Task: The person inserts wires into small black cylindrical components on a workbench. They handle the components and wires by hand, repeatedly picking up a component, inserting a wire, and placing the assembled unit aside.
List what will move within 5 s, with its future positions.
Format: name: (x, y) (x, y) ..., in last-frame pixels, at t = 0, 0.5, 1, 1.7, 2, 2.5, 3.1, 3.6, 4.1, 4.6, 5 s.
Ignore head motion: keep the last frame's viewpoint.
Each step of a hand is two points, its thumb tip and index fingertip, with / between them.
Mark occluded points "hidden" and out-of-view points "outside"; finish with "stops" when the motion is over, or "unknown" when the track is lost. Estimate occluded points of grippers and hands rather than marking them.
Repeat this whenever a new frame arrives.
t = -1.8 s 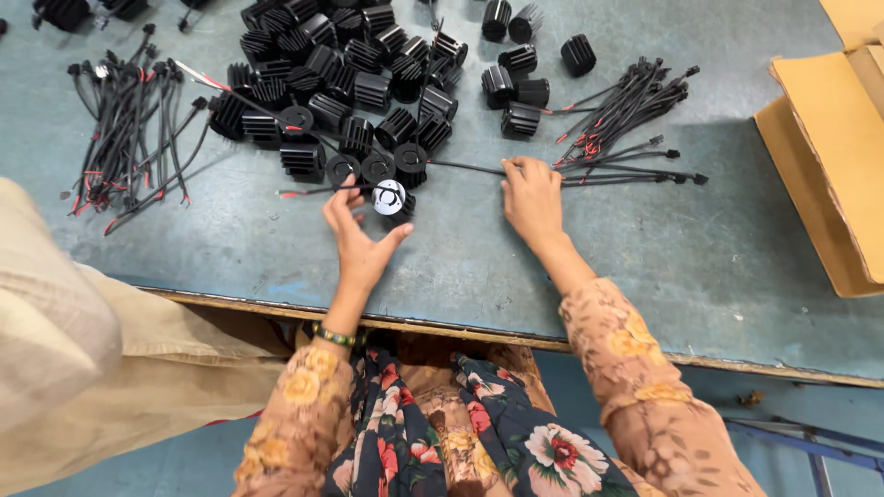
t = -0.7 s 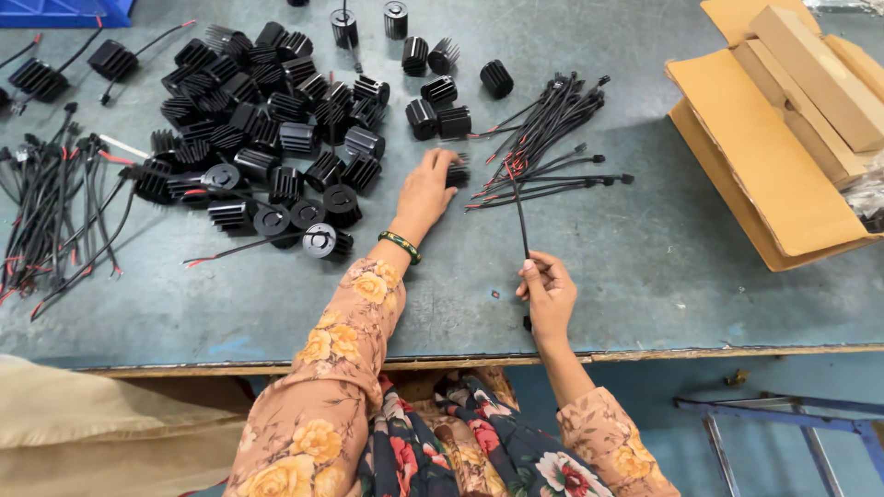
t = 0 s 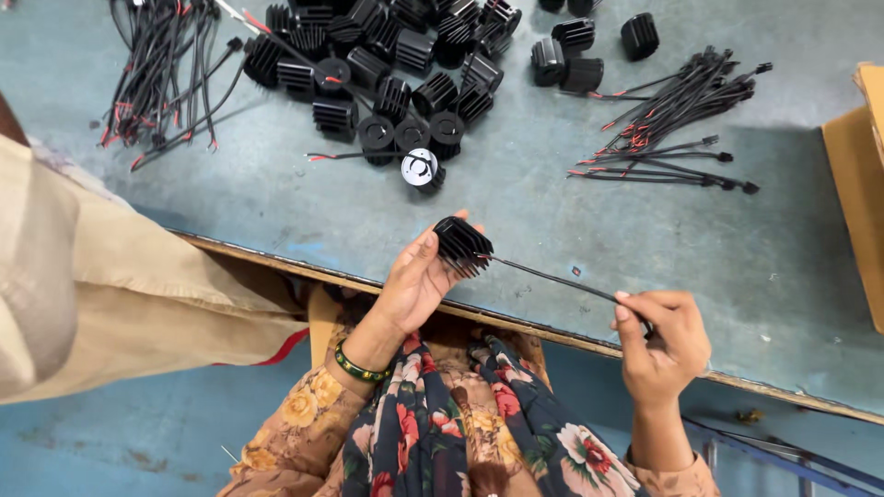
black finned heat sink: (463, 244) (474, 254) (475, 254) (478, 256) (477, 257) (478, 256) (478, 254) (481, 262) (490, 274) (490, 291) (465, 228)
black cable with red leads: (566, 283) (555, 287) (553, 288) (555, 287) (556, 287) (557, 288) (552, 285) (539, 291) (527, 298) (463, 266) (480, 193)
left hand: (432, 232)/(464, 216) (445, 250)/(467, 219) (447, 251)/(467, 220) (452, 256)/(469, 222) (452, 256)/(469, 223) (452, 256)/(469, 223) (453, 257)/(467, 220) (468, 272)/(472, 227) (482, 291)/(487, 248) (477, 274)/(486, 265) (489, 191)/(481, 182)
right hand: (621, 303)/(627, 296) (604, 311)/(613, 305) (599, 310)/(606, 305) (602, 309)/(610, 302) (603, 309)/(611, 301) (603, 310)/(612, 303) (589, 307)/(593, 298) (576, 304)/(575, 294) (541, 310)/(541, 313) (511, 305)/(515, 304) (528, 282)/(548, 244)

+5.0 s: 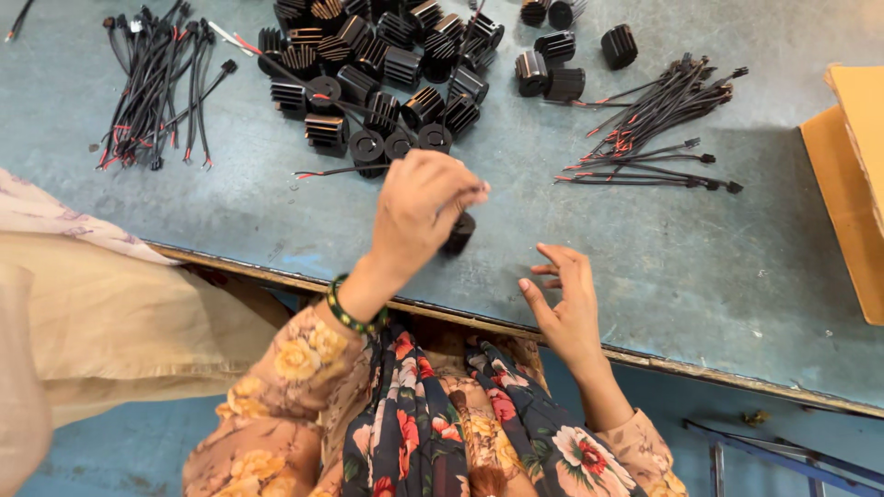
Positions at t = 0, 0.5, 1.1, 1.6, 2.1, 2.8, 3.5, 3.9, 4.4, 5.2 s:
black finned heat sink: (457, 232) (444, 178) (460, 197) (460, 197) (461, 191) (490, 160) (460, 189) (462, 173) outside outside
black cable with red leads: (470, 196) (441, 121) hidden hidden hidden hidden hidden hidden hidden hidden
bunch of wired heat sinks: (398, 148) (398, 148) (398, 148) (398, 148) (395, 160) (424, 135) (410, 189) (420, 164) outside outside
left hand: (479, 194)/(470, 186) (451, 105)/(441, 102) (467, 156)/(435, 95) (391, 192)/(345, 123) (412, 132)/(415, 106) (358, 201)/(352, 182) (411, 95)/(410, 86) (372, 160)/(370, 144) (343, 210)/(340, 203) (276, 63)/(263, 81)
right hand: (523, 283)/(540, 244) (530, 287)/(541, 259) (534, 282)/(541, 262) (430, 203)/(463, 89) (426, 129)/(428, 120) (465, 60)/(476, 91) (418, 115)/(431, 140) (451, 70)/(447, 93) outside outside

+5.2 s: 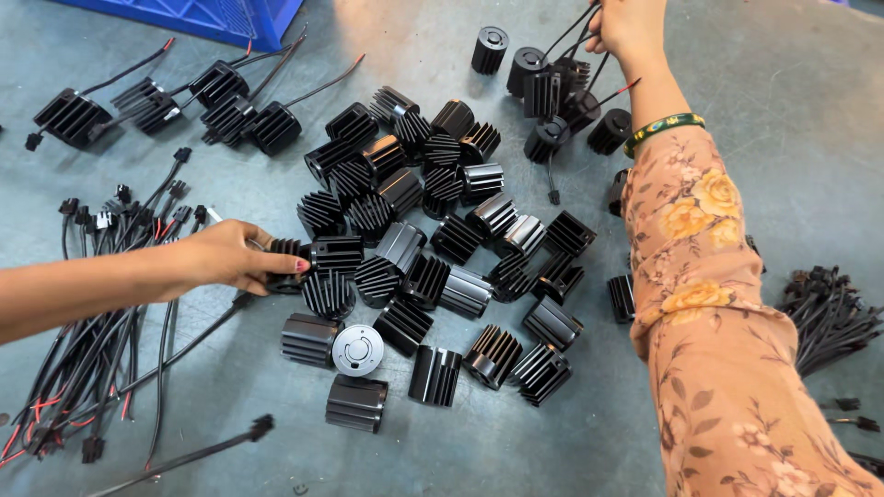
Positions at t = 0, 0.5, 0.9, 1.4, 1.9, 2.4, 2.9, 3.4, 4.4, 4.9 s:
black finned heat sink: (610, 131) (628, 134) hidden hidden hidden hidden hidden hidden hidden hidden
bunch of wired heat sinks: (561, 105) (584, 105) (693, 255) stops
black finned heat sink: (541, 373) (541, 373) (541, 373) (541, 373) (541, 373) (541, 373) (587, 437) outside outside outside
black cable with red leads: hidden hidden hidden hidden (792, 423) outside outside outside outside outside
left hand: (298, 268)/(277, 273) (252, 308)/(247, 295) outside outside outside outside outside/(602, 450) outside outside outside
right hand: outside/(596, 13) (602, 24)/(621, 13) (854, 138)/(871, 102) (794, 362)/(781, 339) (757, 424)/(768, 417) outside unknown

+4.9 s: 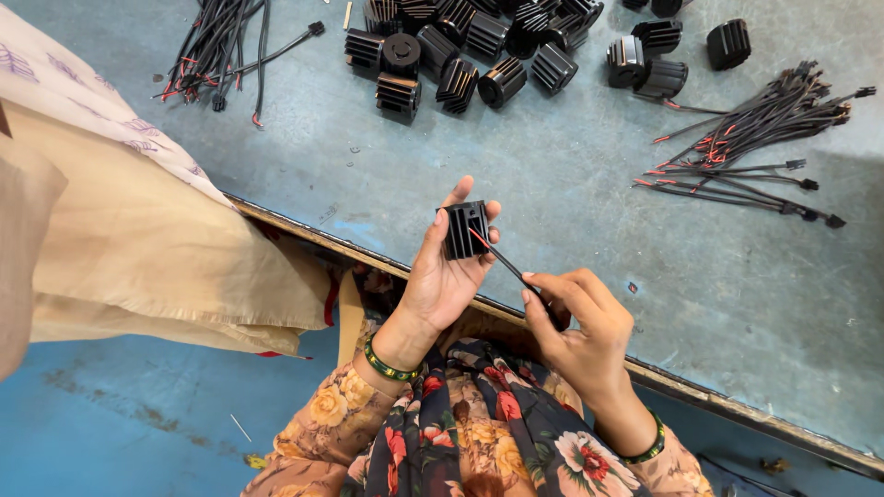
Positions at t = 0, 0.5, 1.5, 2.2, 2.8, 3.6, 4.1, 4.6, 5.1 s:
black finned heat sink: (466, 229) (471, 235) (469, 236) (489, 250) (498, 273) (576, 95) outside outside outside
black cable with red leads: (514, 271) (519, 268) (513, 274) (517, 275) (519, 303) outside outside (599, 10) (599, 10)
black finned heat sink: (728, 44) (728, 44) (728, 44) (728, 44) (728, 44) (728, 44) (728, 44) (717, 45) outside
left hand: (437, 212)/(468, 182) (438, 228)/(464, 186) (442, 237)/(465, 188) (481, 263)/(488, 227) (515, 302)/(515, 261) (487, 238)/(461, 187) (483, 230)/(456, 181) (481, 238)/(466, 198) (476, 265)/(457, 230)
right hand: (530, 292)/(532, 275) (535, 285)/(545, 291) (525, 290)/(537, 299) (522, 286)/(531, 287) (520, 276)/(525, 262) outside outside (727, 19)/(756, 10) (645, 15)/outside

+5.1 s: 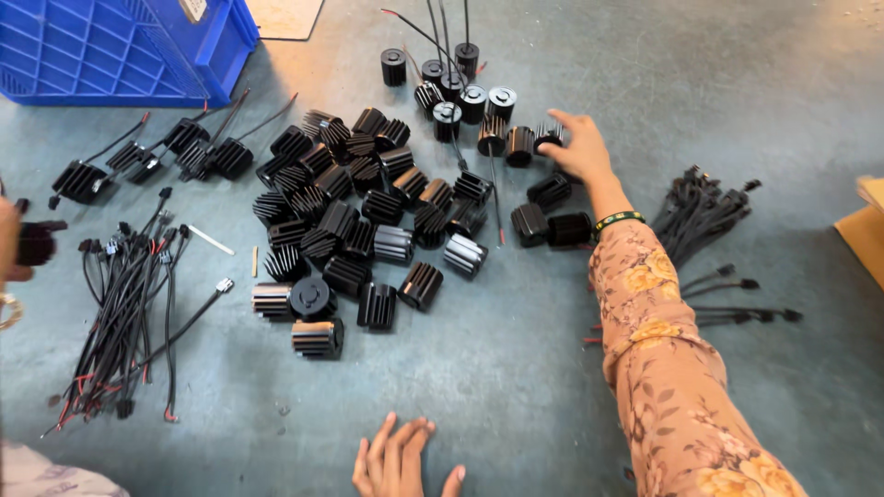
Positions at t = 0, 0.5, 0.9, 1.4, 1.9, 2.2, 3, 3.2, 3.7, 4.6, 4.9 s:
black finned heat sink: (529, 224) (529, 224) (529, 224) (529, 224) (529, 224) (529, 224) (511, 360) (499, 460) (463, 471) (477, 485) (479, 484)
black cable with red leads: hidden hidden hidden hidden (700, 328) (705, 346) (725, 358) (688, 427) outside outside outside
black finned heat sink: (548, 139) (518, 162) (534, 222) (543, 307) stops
black finned heat sink: (519, 145) (494, 183) (504, 247) (509, 332) stops
left hand: (456, 465)/(424, 429) (453, 469)/(423, 432) (458, 473)/(428, 432) (454, 476)/(429, 444) (447, 484)/(435, 460) (461, 476)/(448, 446) (518, 399)/(499, 353) outside/(473, 424) outside/(447, 446) outside/(459, 456) outside/(457, 456)
right hand: (542, 153)/(553, 112) (513, 181)/(503, 167) (518, 234)/(514, 218) (583, 259)/(579, 228) (664, 338)/(658, 322) (668, 343)/(666, 335) (719, 355)/(723, 346) (672, 421)/(675, 417) outside outside outside

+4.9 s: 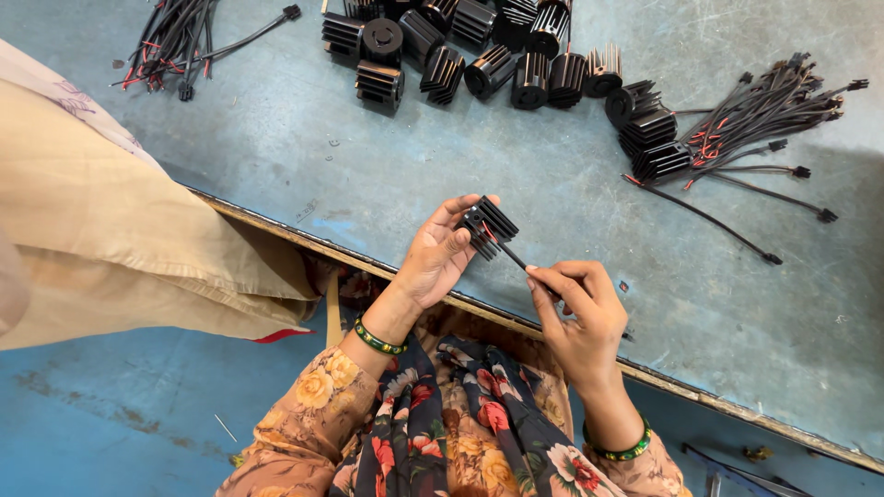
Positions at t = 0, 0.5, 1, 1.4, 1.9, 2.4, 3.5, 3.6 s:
black finned heat sink: (488, 226) (488, 229) (488, 229) (490, 231) (492, 230) (500, 237) stops
left hand: (465, 233)/(476, 200) (467, 234)/(477, 201) (467, 235)/(478, 202) (471, 239)/(480, 206) (477, 246)/(479, 207) (490, 256)/(491, 219) (497, 257)/(497, 231) (496, 254)/(495, 228)

